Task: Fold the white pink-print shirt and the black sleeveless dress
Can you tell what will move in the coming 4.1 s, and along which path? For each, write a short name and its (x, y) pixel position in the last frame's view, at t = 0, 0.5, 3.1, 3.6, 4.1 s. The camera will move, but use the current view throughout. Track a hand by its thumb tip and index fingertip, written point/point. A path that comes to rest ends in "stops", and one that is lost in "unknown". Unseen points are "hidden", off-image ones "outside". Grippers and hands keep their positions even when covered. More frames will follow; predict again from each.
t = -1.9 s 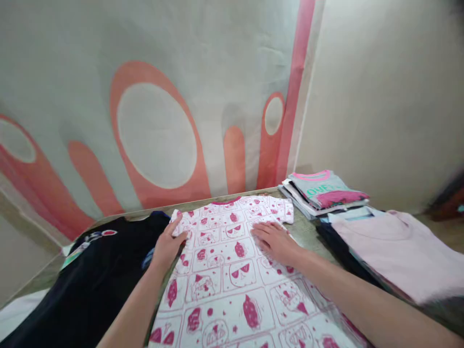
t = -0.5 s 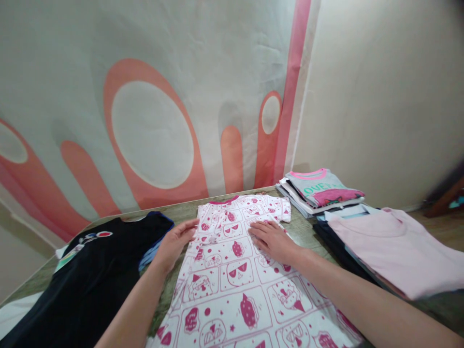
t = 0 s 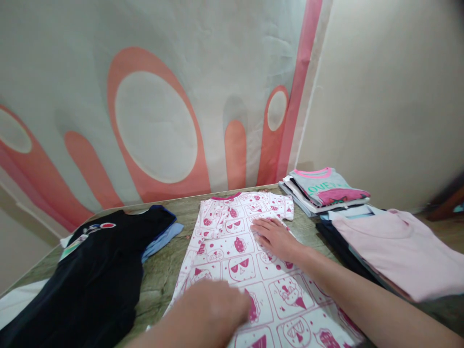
right hand: (260, 238)/(251, 229) (260, 238)/(251, 230) (235, 197)/(233, 198) (235, 204)/(234, 200) (235, 206)/(238, 202)

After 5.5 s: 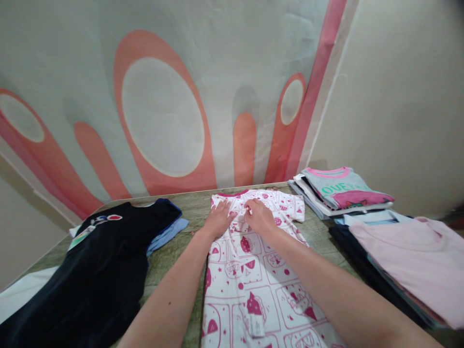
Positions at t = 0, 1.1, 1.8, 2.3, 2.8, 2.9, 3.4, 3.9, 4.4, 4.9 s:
left hand: (235, 214)/(231, 204) (235, 231)/(229, 215) (232, 230)/(230, 214) (236, 233)/(234, 220) (232, 255)/(233, 235) (242, 257)/(239, 234) (232, 229)/(231, 214) (235, 219)/(233, 207) stops
right hand: (250, 212)/(246, 209) (246, 215)/(239, 211) (246, 213)/(239, 207) (248, 214)/(240, 215) (246, 215)/(239, 216) (246, 215)/(239, 217) (248, 212)/(241, 207) (246, 213)/(239, 207) (243, 216)/(237, 206) (245, 212)/(242, 202)

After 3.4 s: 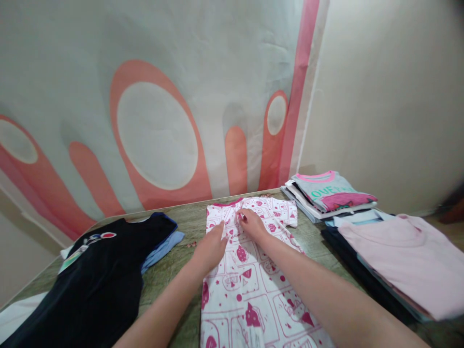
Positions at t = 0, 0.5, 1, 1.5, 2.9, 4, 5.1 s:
left hand: (228, 240)/(226, 225) (231, 229)/(229, 218) (232, 229)/(228, 218) (233, 230)/(229, 218) (233, 231)/(228, 217) (213, 221)/(215, 215) unknown
right hand: (243, 221)/(237, 217) (241, 222)/(234, 217) (238, 226)/(233, 216) (241, 222)/(237, 212) (239, 215)/(237, 209) (241, 230)/(234, 226) (241, 231)/(238, 228)

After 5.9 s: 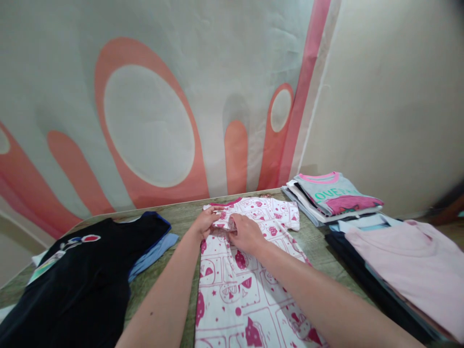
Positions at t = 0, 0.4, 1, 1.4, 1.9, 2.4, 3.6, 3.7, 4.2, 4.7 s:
left hand: (224, 216)/(224, 210) (224, 219)/(226, 209) (218, 220)/(223, 210) (216, 216)/(224, 211) (223, 216)/(229, 215) (221, 213)/(225, 209) (214, 215)/(221, 212) (218, 215)/(224, 214) (227, 220)/(227, 213) (219, 216)/(223, 213)
right hand: (233, 232)/(233, 222) (241, 228)/(237, 225) (241, 235)/(235, 233) (240, 225)/(235, 223) (235, 227)/(237, 230) (238, 227)/(233, 224) (229, 231)/(233, 234) (230, 230)/(234, 235) (236, 228)/(234, 231) (236, 229)/(231, 228)

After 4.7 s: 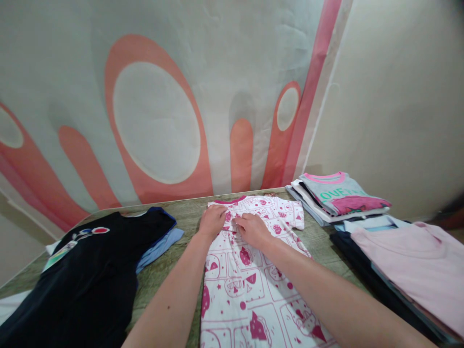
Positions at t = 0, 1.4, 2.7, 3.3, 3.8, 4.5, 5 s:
left hand: (223, 213)/(228, 210) (227, 213)/(229, 211) (227, 213)/(230, 206) (232, 216)/(233, 207) (231, 215)/(231, 204) (209, 220)/(215, 218) (223, 207)/(229, 206)
right hand: (240, 225)/(235, 224) (236, 222)/(241, 228) (236, 224)/(240, 231) (237, 223)/(241, 230) (240, 220)/(246, 230) (241, 225)/(244, 225) (239, 226)/(241, 226)

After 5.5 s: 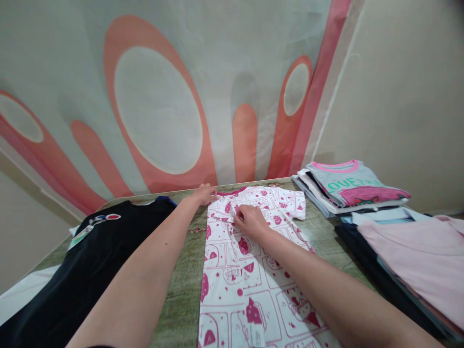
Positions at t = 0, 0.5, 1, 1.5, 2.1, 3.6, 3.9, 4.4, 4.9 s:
left hand: (217, 198)/(214, 197) (213, 195)/(211, 195) (214, 253)/(214, 237) (238, 311)/(240, 268) (233, 316)/(247, 321) (238, 301)/(234, 258) (234, 317)/(233, 270) (248, 293)/(243, 255) (232, 189)/(231, 191)
right hand: (237, 217)/(240, 218) (240, 212)/(238, 208) (240, 216)/(237, 211) (237, 219)/(233, 210) (242, 214)/(238, 214) (244, 215)/(236, 213) (243, 215)/(236, 214) (246, 214)/(241, 207) (244, 213)/(242, 209)

